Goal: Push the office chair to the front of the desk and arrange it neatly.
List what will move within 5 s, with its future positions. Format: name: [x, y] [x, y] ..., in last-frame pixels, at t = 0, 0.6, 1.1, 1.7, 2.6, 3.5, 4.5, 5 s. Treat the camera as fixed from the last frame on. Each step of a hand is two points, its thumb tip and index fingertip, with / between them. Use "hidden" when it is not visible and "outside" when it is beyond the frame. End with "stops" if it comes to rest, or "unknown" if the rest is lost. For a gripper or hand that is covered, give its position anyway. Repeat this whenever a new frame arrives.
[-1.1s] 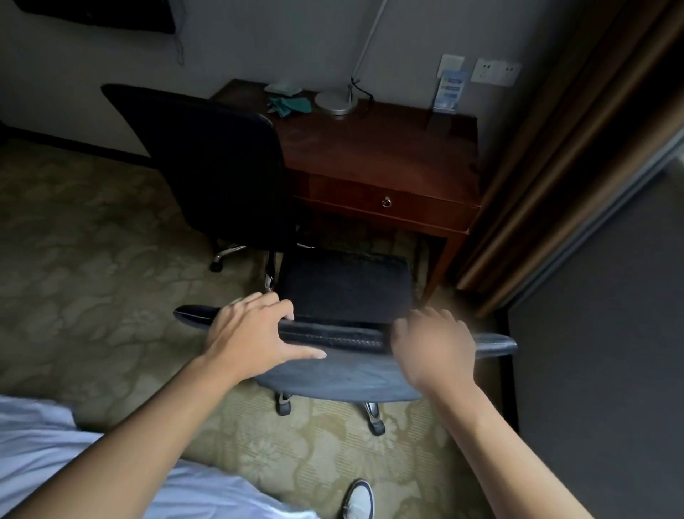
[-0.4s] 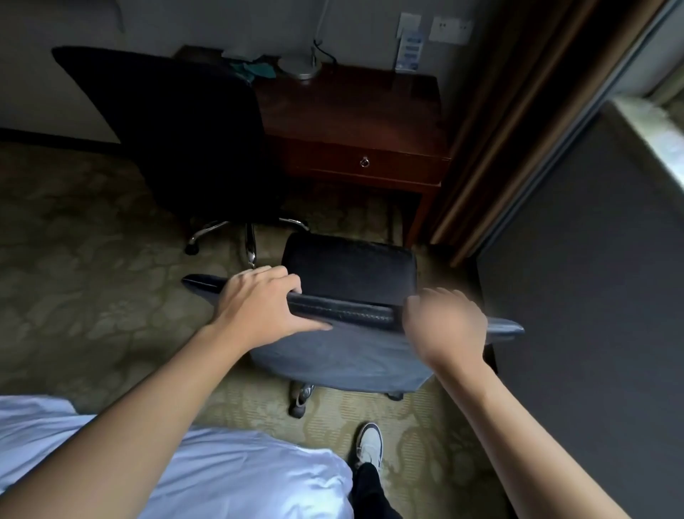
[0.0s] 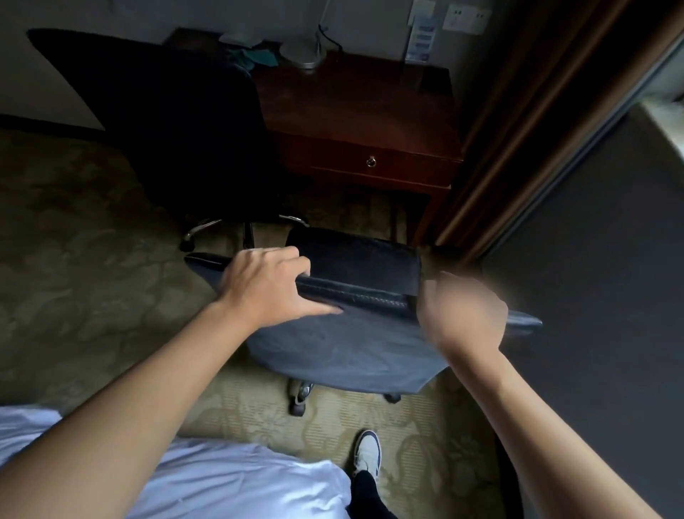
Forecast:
black leather wheeled office chair: [355, 318] [354, 222] [374, 154] [370, 145] [368, 136] [370, 117] [380, 107] [387, 108]
left hand: [341, 306]/[299, 286] [346, 193]/[315, 180] [368, 125]/[335, 121] [368, 119]/[336, 117] [367, 115]/[341, 107] [364, 97]/[337, 89] [375, 89]/[349, 81] [375, 91]/[350, 83]
right hand: [437, 284]/[445, 310] [415, 178]/[417, 198] [423, 108]/[425, 127] [428, 105]/[431, 119] [433, 93]/[434, 105] [428, 74]/[429, 87] [434, 69]/[434, 77] [430, 74]/[432, 84]

